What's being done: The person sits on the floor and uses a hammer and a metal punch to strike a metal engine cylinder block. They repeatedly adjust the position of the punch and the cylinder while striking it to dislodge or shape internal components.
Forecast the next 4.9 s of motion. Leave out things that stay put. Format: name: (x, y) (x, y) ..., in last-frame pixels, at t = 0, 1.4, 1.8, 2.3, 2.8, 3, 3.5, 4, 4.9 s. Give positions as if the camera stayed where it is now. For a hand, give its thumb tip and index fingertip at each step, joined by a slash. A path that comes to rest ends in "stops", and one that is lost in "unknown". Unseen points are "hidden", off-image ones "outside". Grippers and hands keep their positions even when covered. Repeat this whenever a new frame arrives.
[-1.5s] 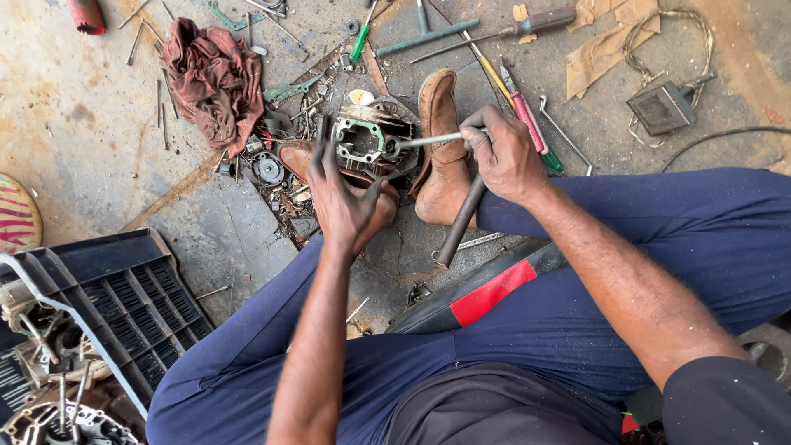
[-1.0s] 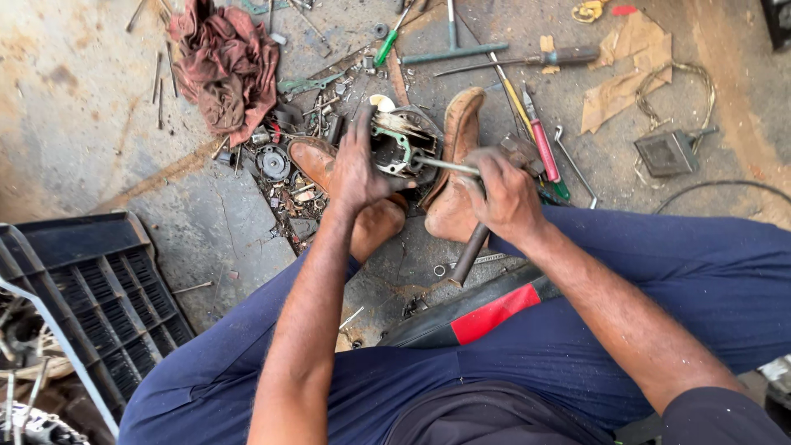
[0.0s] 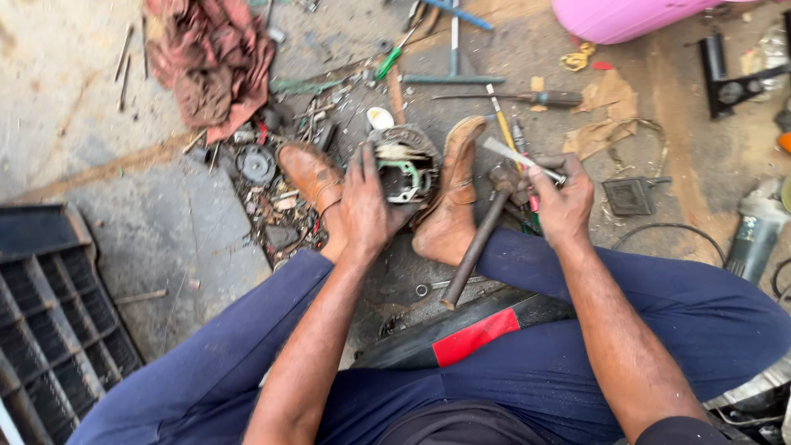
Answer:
finned metal engine cylinder block: (403, 171) (419, 175) (414, 171) (415, 171) (402, 179) stops
heavy hammer with pipe handle: (484, 230) (484, 230) (492, 236) (504, 240) (491, 241) (491, 242) (504, 239) stops
dark bolt-shaped metal punch: (326, 136) (326, 136) (326, 136) (326, 136) (326, 136) (326, 136) (326, 136) (306, 112) (466, 173)
left hand: (417, 204)/(364, 141) (430, 210)/(379, 129) (418, 205)/(373, 132) (419, 208)/(376, 130) (225, 229)/(198, 209) (245, 231)/(229, 219) (315, 142)/(309, 141) (315, 125)/(294, 117) (460, 188)/(463, 149)
right hand: (532, 170)/(536, 167) (509, 170)/(510, 166) (484, 193)/(492, 173) (480, 199)/(483, 186) (470, 192)/(487, 177) (471, 192)/(488, 177) (481, 198)/(498, 183) (475, 197)/(492, 182) (473, 195)/(488, 177)

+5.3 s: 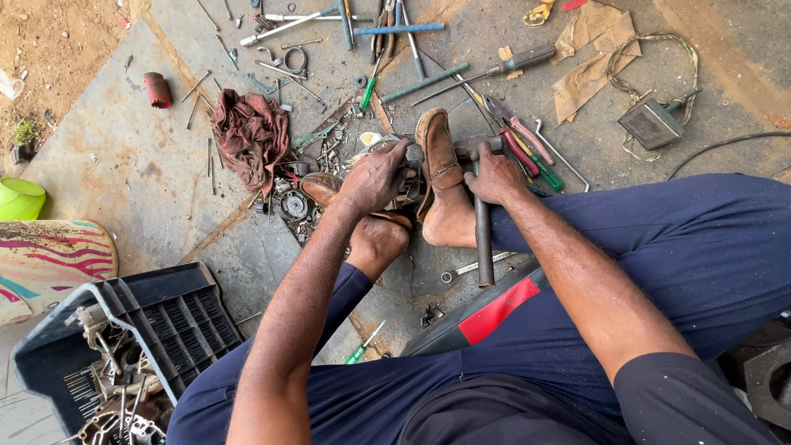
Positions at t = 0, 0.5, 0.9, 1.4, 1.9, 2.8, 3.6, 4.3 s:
heavy hammer with pipe handle: (482, 205) (480, 206) (480, 205) (480, 207) (484, 204) (469, 211) (556, 146) (514, 187)
dark bolt-shaped metal punch: (412, 157) (412, 159) (404, 157) (402, 155) (418, 165) (417, 170) (415, 164) (399, 134)
left hand: (401, 177)/(407, 139) (403, 179)/(411, 142) (425, 165)/(420, 162) (425, 159)/(417, 157) (423, 182)/(418, 156) (429, 177)/(422, 159) (420, 159)/(421, 150) (420, 133)/(402, 143)
right hand: (468, 177)/(481, 154) (468, 177)/(479, 155) (469, 177)/(480, 155) (467, 179)/(478, 157) (470, 179)/(489, 168) (463, 221)/(467, 198) (538, 179)/(557, 127) (504, 204)/(513, 162)

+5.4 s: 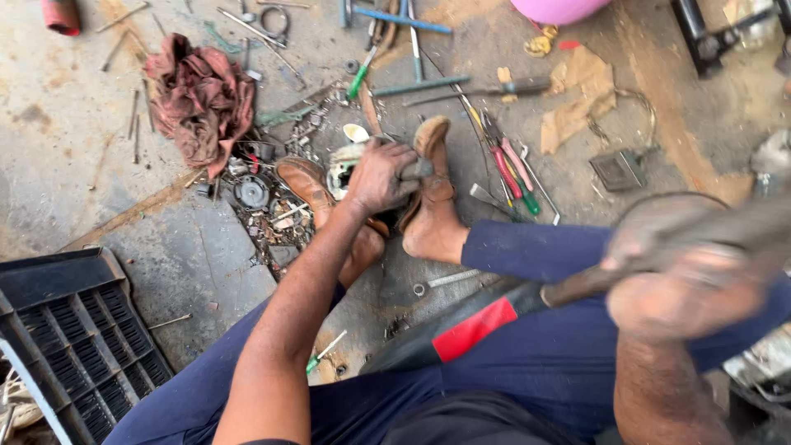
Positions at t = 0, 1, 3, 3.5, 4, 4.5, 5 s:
heavy hammer with pipe handle: (704, 237) (523, 231) (620, 189) (531, 203) (535, 205) (526, 215) (720, 199)
dark bolt-shaped metal punch: (418, 169) (409, 186) (411, 168) (398, 180) (402, 145) (410, 153) (417, 174)
left hand: (421, 191)/(418, 161) (419, 201)/(412, 170) (416, 189)/(409, 162) (406, 197)/(407, 170) (424, 152)/(412, 150) (431, 165)/(414, 157) (426, 172)/(415, 167)
right hand: (566, 249)/(584, 194) (515, 251)/(535, 207) (638, 240)/(604, 211) (527, 218)/(547, 168) (532, 230)/(552, 175) (521, 233)/(535, 185) (650, 229)/(637, 207)

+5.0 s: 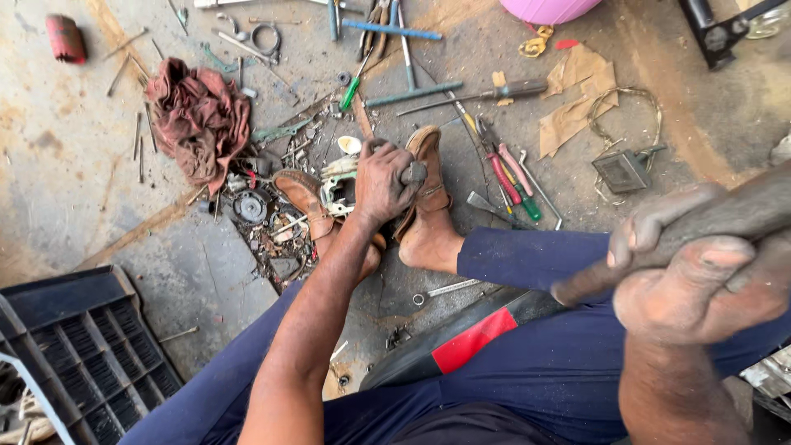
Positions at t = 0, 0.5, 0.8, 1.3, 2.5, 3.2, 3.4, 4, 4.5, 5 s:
finned metal engine cylinder block: (346, 188) (346, 188) (346, 188) (346, 188) (346, 188) (346, 188) (346, 188) (361, 180) (367, 180) (363, 172)
heavy hammer with pipe handle: (735, 216) (643, 187) (478, 224) (530, 220) (516, 237) (504, 232) (504, 230) stops
dark bolt-shaped metal punch: (413, 174) (402, 167) (390, 168) (350, 130) (386, 253) (393, 281) (396, 282) (393, 297) stops
left hand: (422, 171)/(410, 167) (411, 172)/(399, 167) (399, 157)/(390, 147) (366, 129)/(351, 121) (395, 264)/(384, 249) (395, 294)/(382, 279) (398, 293)/(385, 278) (375, 215)/(315, 167) (344, 207)/(345, 145) (367, 198)/(321, 170)
right hand: (655, 249)/(642, 222) (589, 234)/(629, 174) (473, 228)/(480, 185) (523, 215)/(537, 169) (510, 212)/(514, 185) (496, 210)/(495, 193) (494, 210)/(494, 195) stops

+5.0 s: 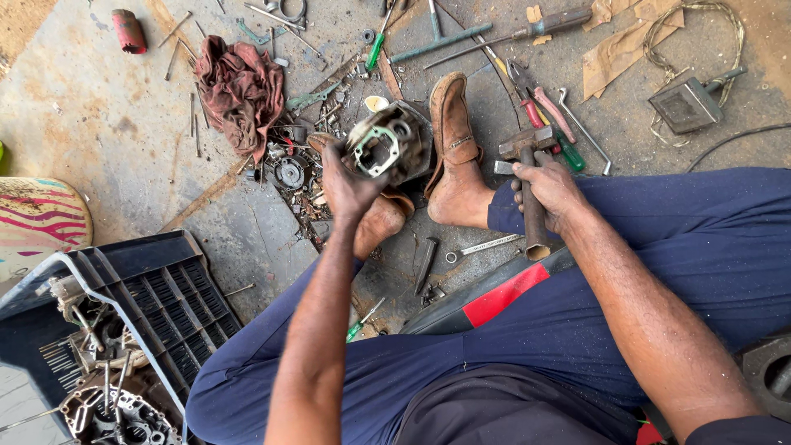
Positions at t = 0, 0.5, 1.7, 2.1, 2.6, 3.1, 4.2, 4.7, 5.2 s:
finned metal engine cylinder block: (386, 143) (392, 149) (393, 155) (392, 153) (391, 148) (392, 159) (394, 156) (400, 156) (405, 156)
left hand: (389, 169)/(343, 144) (392, 189)/(358, 169) (401, 186)/(379, 192) (401, 181)/(378, 187) (401, 171)/(379, 178) (402, 184)/(382, 188) (414, 183)/(405, 179) (412, 185)/(410, 170) (407, 200)/(417, 137)

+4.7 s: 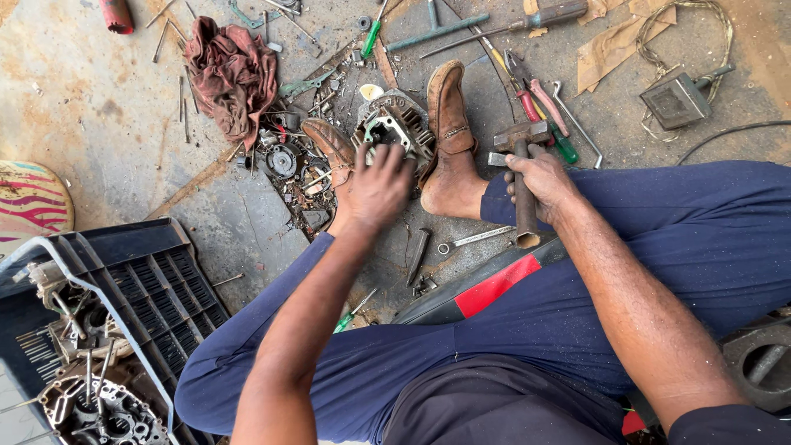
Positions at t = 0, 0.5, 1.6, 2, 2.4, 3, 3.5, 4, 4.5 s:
finned metal engine cylinder block: (394, 137) (403, 135) (463, 136) stops
heavy hammer with pipe handle: (523, 179) (522, 180) (518, 179) (519, 174) (521, 172) (517, 174) (517, 175) (560, 140) (539, 171)
dark bolt-shaped metal punch: (418, 256) (418, 256) (425, 241) (417, 200) (434, 95) (433, 102) (439, 109) (440, 121) (433, 117)
left hand: (407, 175)/(405, 160) (402, 189)/(412, 126) (432, 240)/(414, 229) (426, 207)/(419, 197) (433, 109)/(433, 76) (430, 119)/(431, 85) (434, 121)/(436, 101) (451, 126)/(435, 109) (446, 125)/(432, 106)
right hand: (509, 159)/(512, 150) (507, 161)/(511, 151) (503, 162)/(507, 153) (503, 157)/(508, 150) (505, 154)/(513, 144) (503, 157)/(508, 150) (503, 159)/(507, 149) (533, 175)/(580, 114) (526, 207)/(528, 182)

